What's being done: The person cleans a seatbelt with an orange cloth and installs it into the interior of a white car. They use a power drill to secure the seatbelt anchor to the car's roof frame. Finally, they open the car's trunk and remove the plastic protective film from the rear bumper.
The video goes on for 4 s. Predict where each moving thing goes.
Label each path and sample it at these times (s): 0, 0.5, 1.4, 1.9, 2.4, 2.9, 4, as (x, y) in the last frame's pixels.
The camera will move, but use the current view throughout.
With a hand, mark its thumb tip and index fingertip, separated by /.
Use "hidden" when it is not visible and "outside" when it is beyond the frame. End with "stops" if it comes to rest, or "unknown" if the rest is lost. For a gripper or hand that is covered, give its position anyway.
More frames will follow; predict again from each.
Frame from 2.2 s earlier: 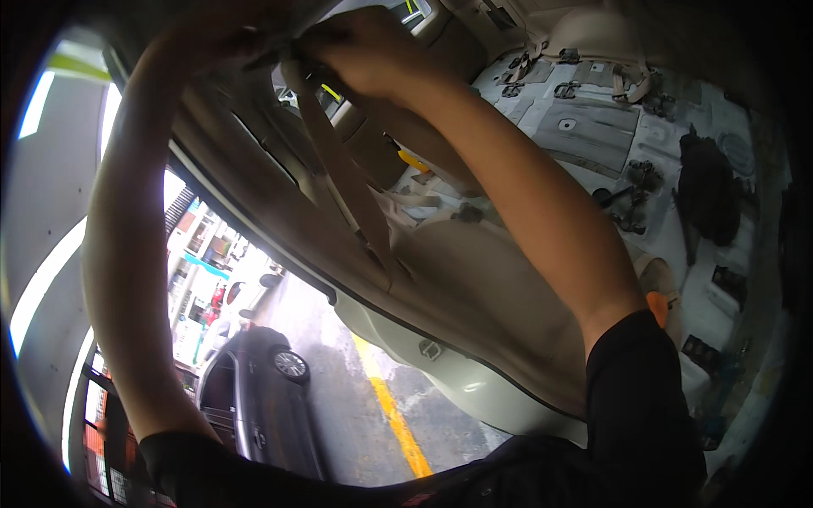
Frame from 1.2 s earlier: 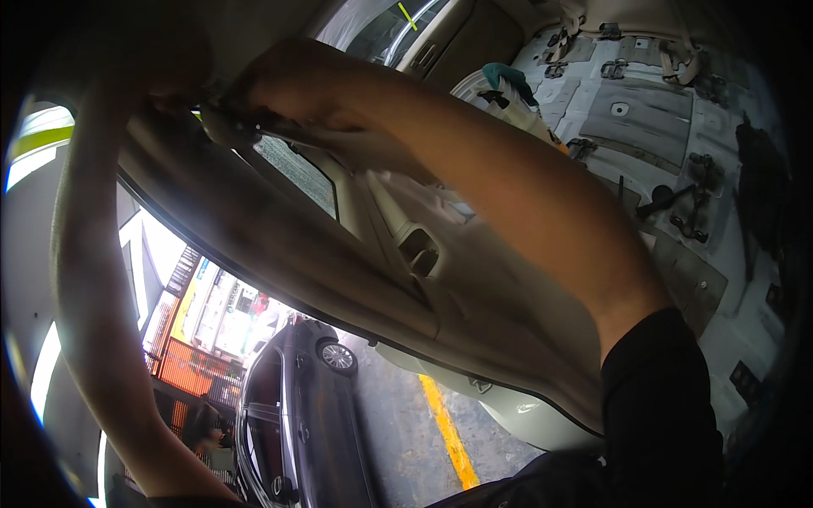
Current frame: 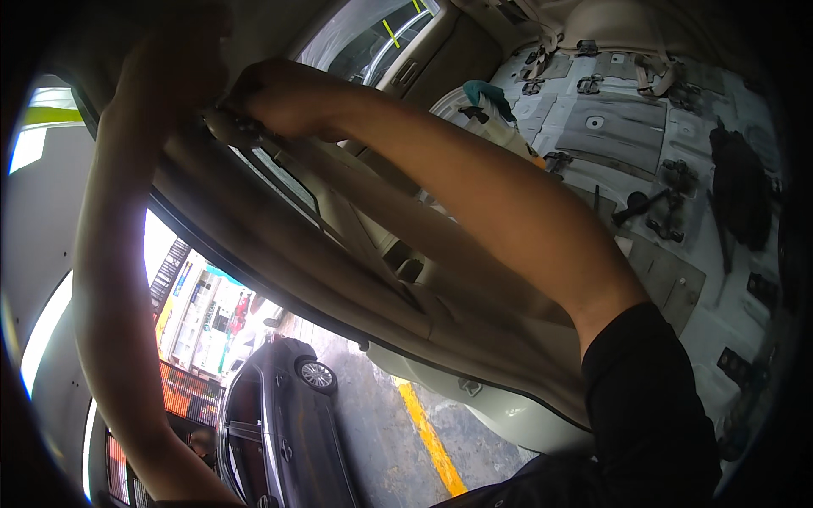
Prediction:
beige seatbelt: (394, 213) (425, 215) (418, 214) (447, 216) (438, 215) stops
left hand: (231, 23)/(224, 9) (361, 167)/(327, 156) (440, 234)/(431, 201) (264, 164)/(280, 121) (229, 152)/(261, 110) (219, 149)/(249, 105) (214, 141)/(249, 95)

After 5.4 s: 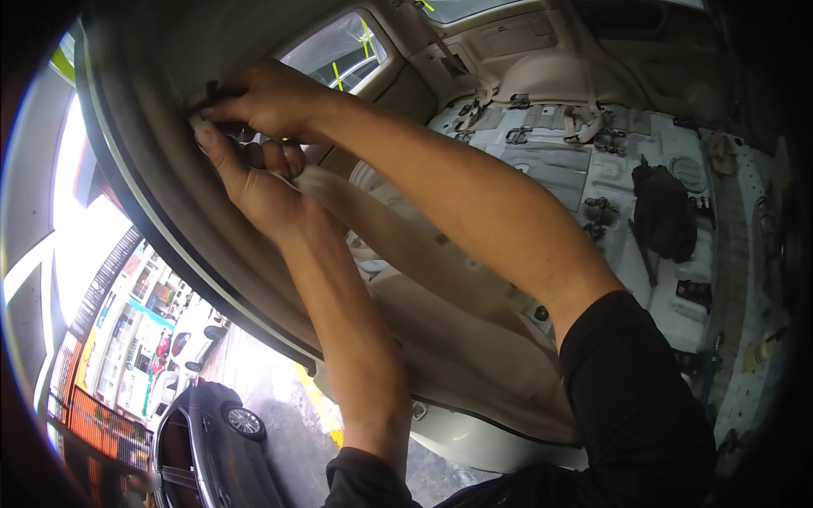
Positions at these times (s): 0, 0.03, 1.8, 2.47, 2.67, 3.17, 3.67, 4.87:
beige seatbelt: (400, 244) (402, 243) (391, 239) (391, 238) (390, 243) (393, 239) (388, 235) (383, 236)
left hand: (193, 140)/(232, 119) (194, 140)/(234, 119) (198, 149)/(237, 121) (209, 154)/(247, 140) (210, 159)/(234, 135) (199, 164)/(235, 133) (201, 162)/(234, 133) (202, 162)/(250, 142)

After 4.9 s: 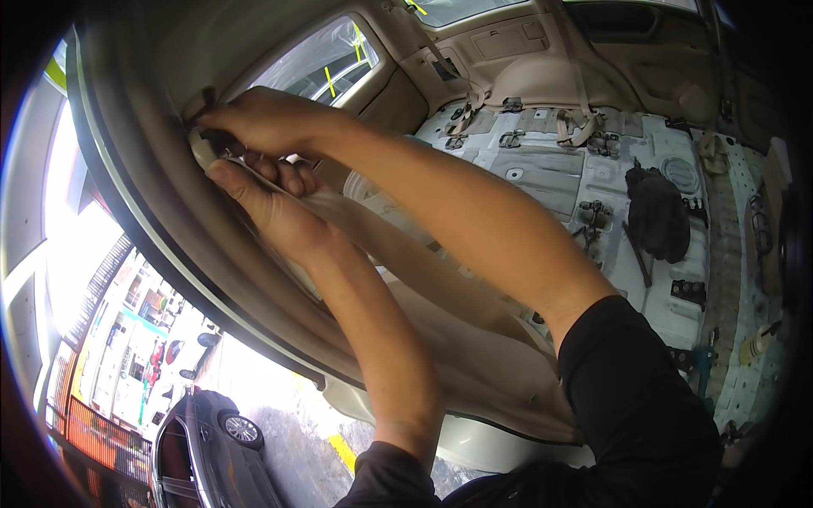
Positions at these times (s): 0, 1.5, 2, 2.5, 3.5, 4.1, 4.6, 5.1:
beige seatbelt: (394, 251) hidden (425, 291) (421, 285) (408, 293) (424, 294) stops
teal Makita power drill: (701, 366) (701, 366) (701, 366) (771, 300) (387, 143) (381, 138) (387, 137) (386, 133)
right hand: (207, 118)/(215, 149) (702, 296)/(712, 282) (698, 384)/(711, 367) (753, 303)/(750, 297) (304, 100)/(333, 119) (293, 113)/(325, 124) (297, 129)/(333, 132) (297, 130)/(327, 132)

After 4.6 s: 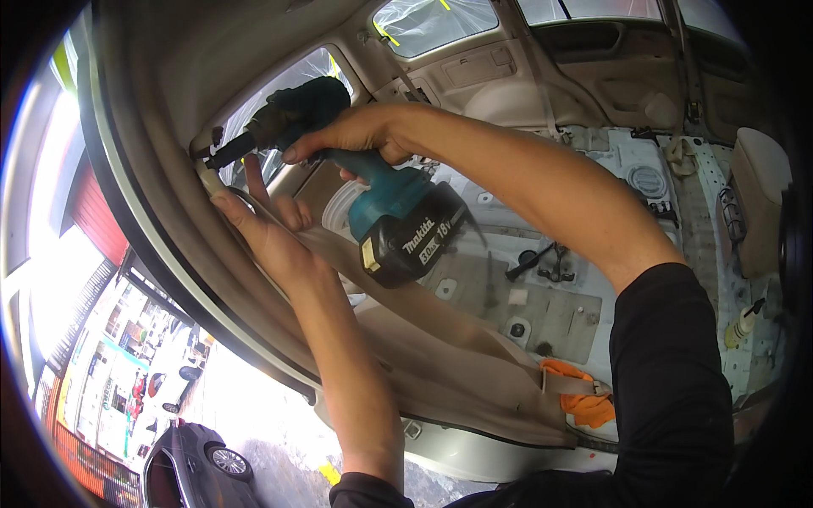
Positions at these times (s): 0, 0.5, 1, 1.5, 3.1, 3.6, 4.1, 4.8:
beige seatbelt: (406, 302) (403, 300) (402, 304) (404, 302) (415, 314) (424, 319) (434, 325) (394, 314)
teal Makita power drill: (362, 168) (359, 163) (356, 170) (359, 170) (655, 242) (707, 369) (688, 380) (676, 427)
left hand: (208, 200)/(221, 170) (210, 199)/(223, 168) (221, 187)/(235, 164) (212, 190)/(224, 165) (220, 190)/(250, 175) unknown
right hand: (286, 160)/(316, 164) (285, 162)/(311, 164) (290, 166)/(310, 167) (287, 165)/(308, 167) (611, 210)/(601, 205) (722, 330)/(707, 346) (711, 349)/(698, 364) (633, 197)/(608, 173)

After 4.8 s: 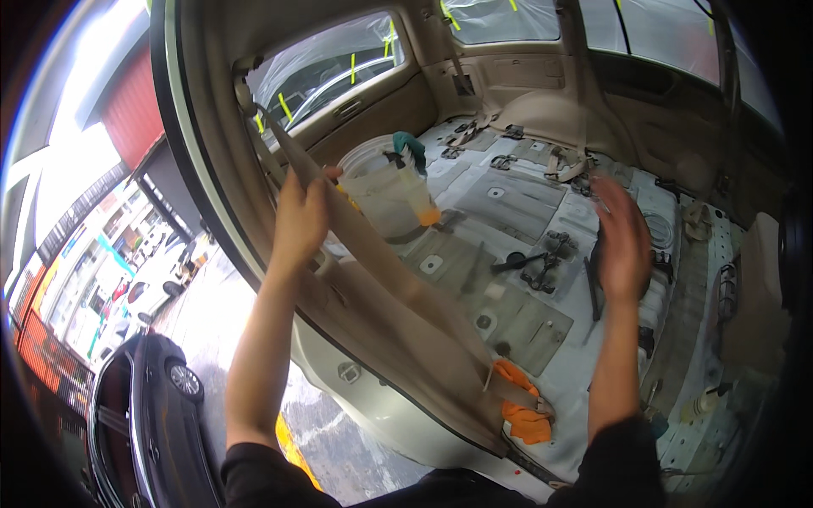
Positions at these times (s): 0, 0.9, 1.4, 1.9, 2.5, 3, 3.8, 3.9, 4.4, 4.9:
beige seatbelt: (368, 248) (366, 230) (415, 249) (448, 204) (473, 233) (486, 210) (435, 227) (439, 234) (544, 201) (650, 101)
left hand: (321, 175)/(331, 164) (340, 178)/(342, 148) (401, 213)/(395, 217) (512, 339)/(491, 301) (495, 228)/(501, 240) (594, 361)/(588, 327) (347, 111)/(362, 133) (354, 117)/(367, 140) (423, 110)/(428, 115) (569, 92)/(555, 99)
right hand: (628, 218)/(611, 189) (255, 51)/(262, 74) (398, 167)/(412, 151) (453, 215)/(470, 219) (578, 341)/(573, 317) (482, 217)/(497, 225) (480, 265)/(487, 271) (488, 274)/(491, 280) (635, 274)/(629, 271) (740, 158)/(735, 157)

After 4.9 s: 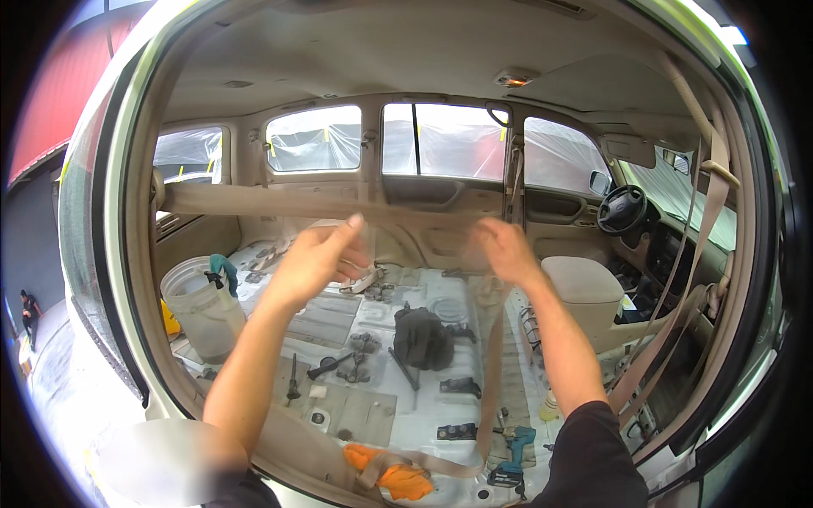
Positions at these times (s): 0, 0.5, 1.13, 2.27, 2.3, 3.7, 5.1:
beige seatbelt: (406, 218) (381, 125) (358, 142) (287, 133) (287, 132) (323, 193) (348, 156)
left hand: (354, 226)/(345, 230) (315, 148)/(290, 162) (352, 80)/(322, 102) (317, 17)/(315, 41) (319, 18)/(315, 41) (355, 109)/(322, 81) outside/(400, 31)
right hand: (474, 231)/(472, 231) (487, 113)/(475, 121) (364, 7)/(363, 7) outside outside (415, 31)/(397, 20) (449, 37)/(442, 37)

